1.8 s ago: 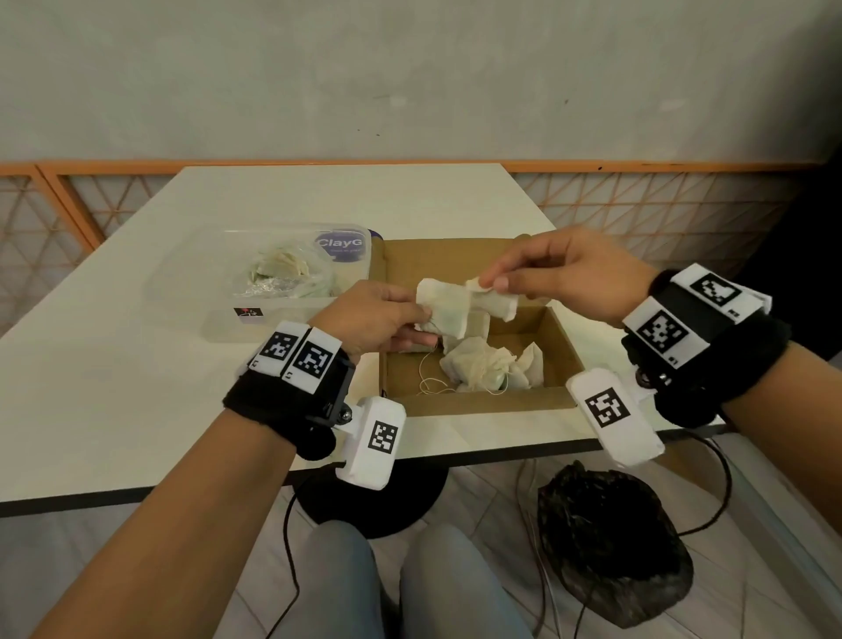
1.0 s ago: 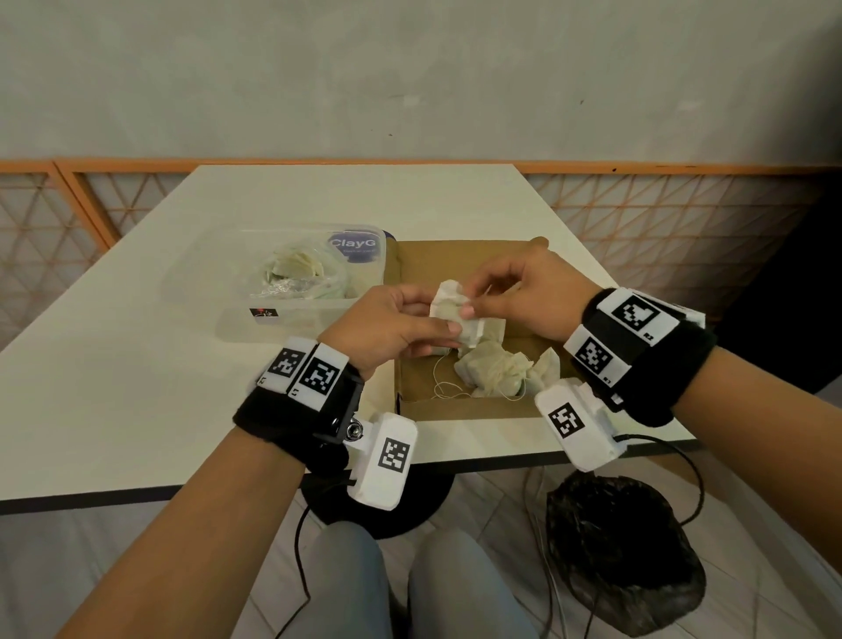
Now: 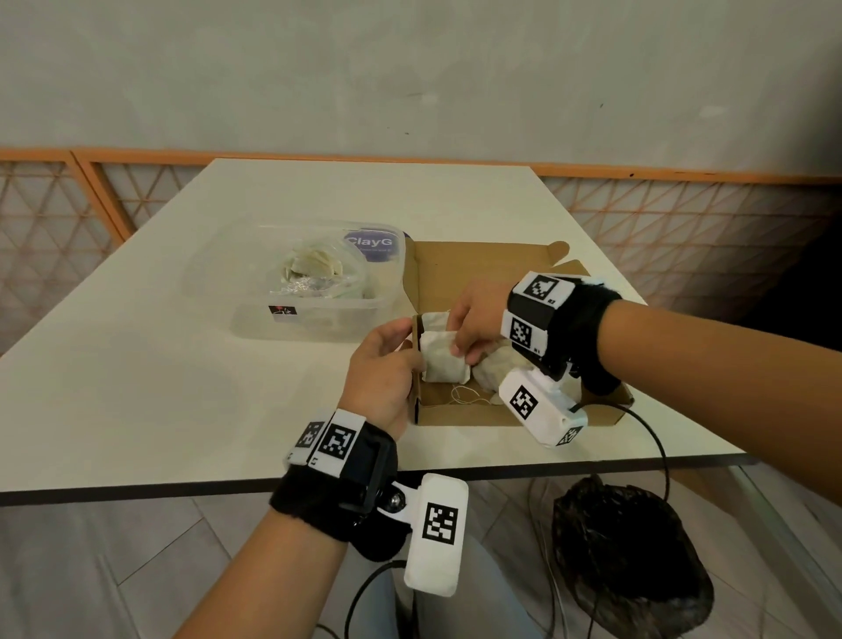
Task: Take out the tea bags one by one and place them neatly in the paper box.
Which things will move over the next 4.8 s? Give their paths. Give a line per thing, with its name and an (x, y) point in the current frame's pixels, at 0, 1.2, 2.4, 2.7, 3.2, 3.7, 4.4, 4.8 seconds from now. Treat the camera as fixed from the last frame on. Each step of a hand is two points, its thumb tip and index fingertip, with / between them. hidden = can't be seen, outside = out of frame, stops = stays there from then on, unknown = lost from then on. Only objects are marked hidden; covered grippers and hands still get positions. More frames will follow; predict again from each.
white tea bag: (493, 370) (528, 358) (548, 352) (531, 352) (513, 354) (458, 346) (456, 361) (458, 362)
white tea bag: hidden hidden hidden hidden (553, 349) (538, 361) (496, 341) (498, 333)
left hand: (421, 366)/(418, 320) (519, 330)/(513, 312) (555, 351)/(542, 341) (531, 321)/(531, 336) (497, 332)/(506, 336) (444, 323)/(452, 327) (457, 318)/(470, 325) (475, 321)/(481, 314)
right hand: (457, 356)/(450, 349) (534, 345)/(532, 342) (549, 330)/(553, 337) (543, 340)/(549, 339) (549, 347)/(551, 352) (555, 354)/(557, 359) (517, 339)/(511, 339) (504, 325)/(502, 345)

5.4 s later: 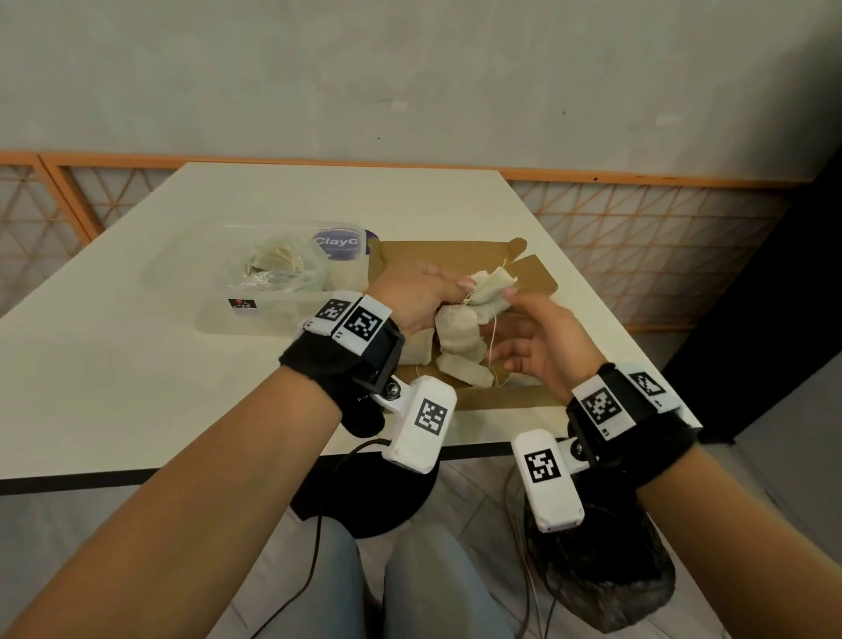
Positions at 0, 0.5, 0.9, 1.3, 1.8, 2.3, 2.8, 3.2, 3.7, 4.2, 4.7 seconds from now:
white tea bag: (458, 328) (453, 297) (443, 321) (420, 295) (436, 298) (447, 281) (439, 342) (441, 326) (417, 283) (451, 290) (433, 301)
white tea bag: (489, 291) (463, 326) (470, 315) (477, 304) (458, 323) (470, 315) (445, 305) (438, 290) (485, 298) hidden hidden
left hand: (470, 299)/(477, 293) (429, 279)/(436, 274) (450, 299)/(448, 283) (420, 282)/(424, 276) (445, 285)/(443, 275) (464, 300)/(456, 283) (438, 326)/(448, 306) (433, 305)/(436, 303) (411, 269)/(418, 278) (455, 279)/(462, 291) (435, 309)/(433, 286)
right hand: (491, 294)/(478, 308) (503, 363)/(510, 367) (446, 319)/(454, 299) (483, 282)/(478, 283) (449, 291)/(449, 295) (468, 285)/(465, 285) (455, 305)/(459, 303) (503, 275)/(501, 263) (484, 294)/(489, 303) (452, 285)/(454, 289) (485, 264)/(482, 246)

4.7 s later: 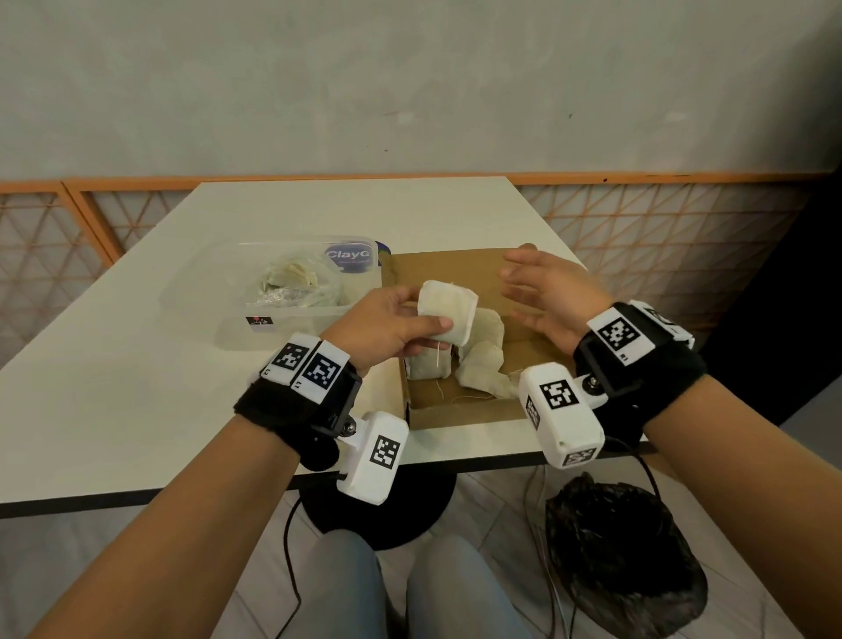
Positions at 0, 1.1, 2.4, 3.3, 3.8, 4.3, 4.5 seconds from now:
white tea bag: (447, 312) (475, 318) (422, 337) (422, 324) (441, 280) (445, 296) (454, 302)
left hand: (450, 320)/(446, 297) (477, 327)/(479, 305) (419, 342)/(418, 336) (421, 325)/(429, 315) (416, 282)/(424, 259) (444, 302)/(441, 276) (436, 305)/(423, 279)
right hand: (498, 273)/(495, 255) (474, 258)/(465, 266) (498, 310)/(498, 314) (519, 290)/(513, 283) (443, 290)/(452, 274) (442, 288)/(451, 281) (454, 294)/(459, 292)

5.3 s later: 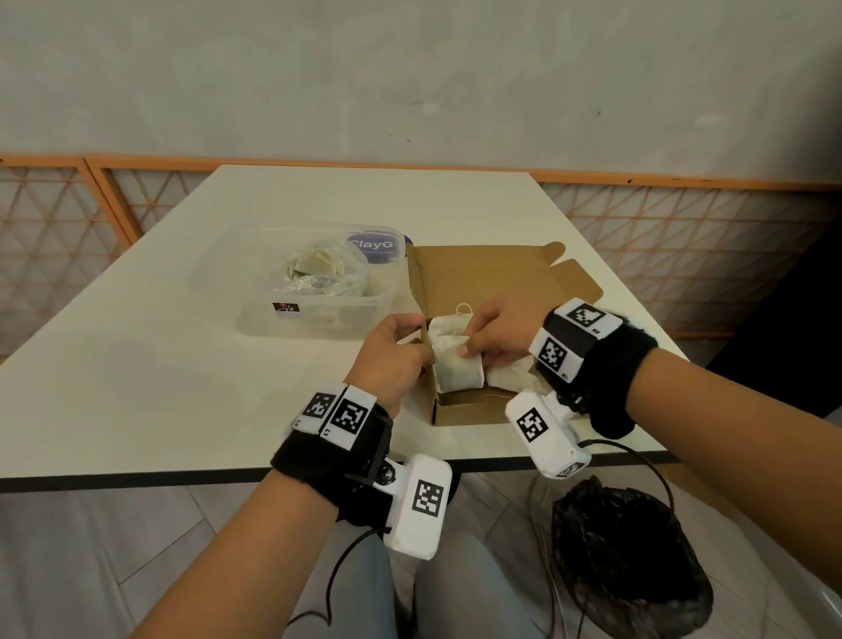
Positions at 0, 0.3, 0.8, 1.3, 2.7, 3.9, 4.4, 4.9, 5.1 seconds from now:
white tea bag: (457, 362) (473, 375) stops
white tea bag: (551, 387) (551, 387) (551, 387) (539, 335) (507, 319) (494, 316) (475, 308) (487, 296) (489, 319)
white tea bag: (521, 371) (521, 371) (521, 371) (521, 371) (521, 371) (521, 371) (507, 366) (491, 343) (489, 330)
left hand: (433, 358)/(431, 322) (433, 357)/(431, 323) (442, 313)/(437, 289) (541, 356)/(533, 337) (504, 329)/(507, 331) (472, 279)/(504, 310) (462, 308)/(479, 317) (462, 284)/(491, 304) (479, 278)/(503, 310)
right hand: (459, 353)/(465, 346) (473, 385)/(460, 386) (531, 330)/(530, 328) (534, 328)/(526, 323) (505, 306)/(504, 292) (474, 313)/(484, 299) (513, 359)/(530, 374) (497, 325)/(502, 324) (488, 306)/(496, 306)

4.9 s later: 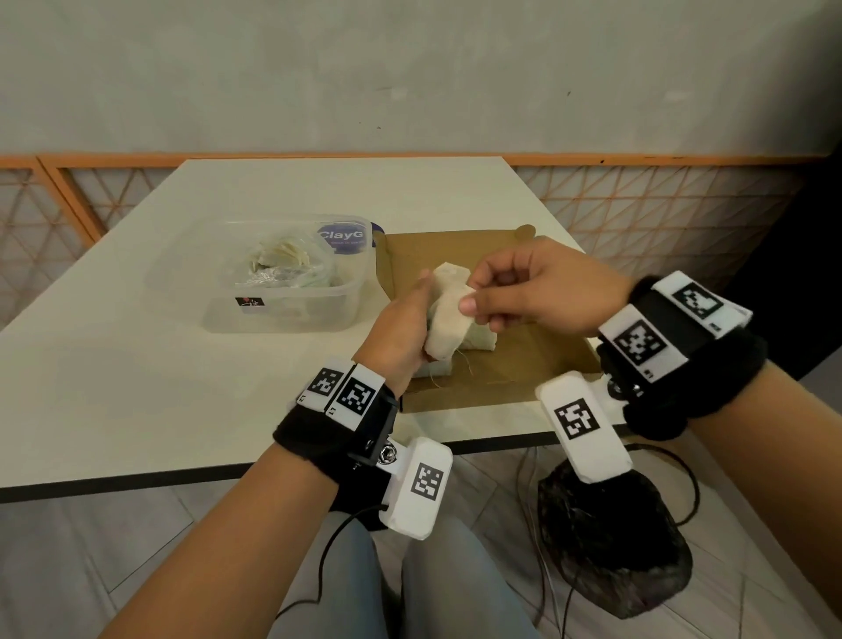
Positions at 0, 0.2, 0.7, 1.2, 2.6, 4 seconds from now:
white tea bag: (447, 279) (448, 302) (447, 285) (440, 294) (440, 294) (521, 325)
white tea bag: (447, 325) (447, 312) (447, 294) (440, 299) (439, 298) (522, 328)
left hand: (426, 270)/(457, 288) (442, 262)/(468, 293) (452, 285)/(461, 295) (442, 281)/(454, 286) (457, 297)/(450, 287) (396, 345)/(403, 305)
right hand: (458, 308)/(464, 307) (452, 289)/(461, 290) (456, 286)/(453, 287) (452, 262)/(452, 269) (447, 272)/(451, 261) (518, 310)/(518, 294)

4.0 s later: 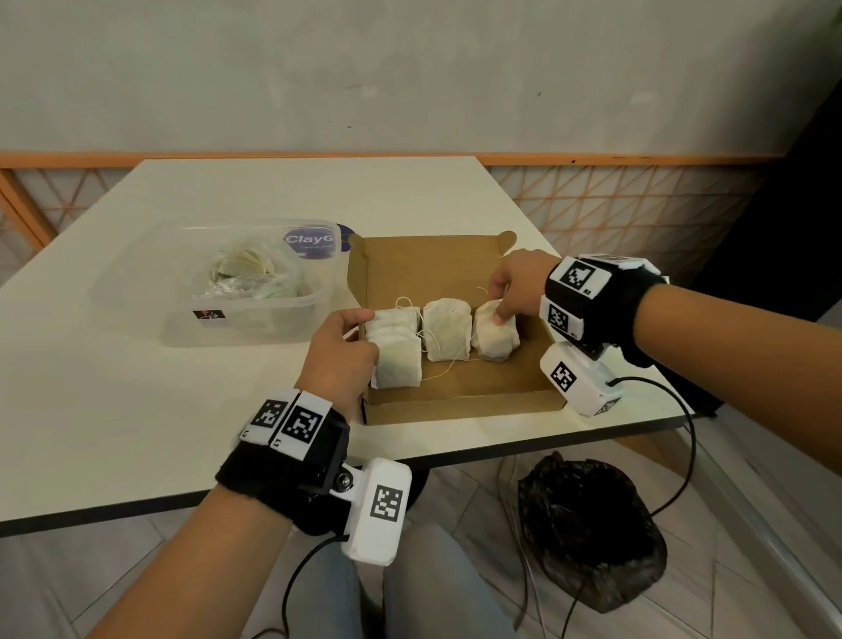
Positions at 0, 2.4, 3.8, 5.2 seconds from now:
white tea bag: (496, 331) hidden (485, 356) (485, 356)
bunch of tea bags: (243, 269) (243, 269) (229, 262) (142, 259)
clear plastic bag: (250, 273) (245, 272) (250, 249) (264, 257)
left hand: (368, 356)/(374, 313) (198, 244)/(199, 255) (187, 209)/(158, 198) (141, 210)/(162, 213)
right hand: (492, 316)/(493, 298) (242, 265)/(262, 271) (261, 211)/(270, 196) (290, 213)/(279, 217)

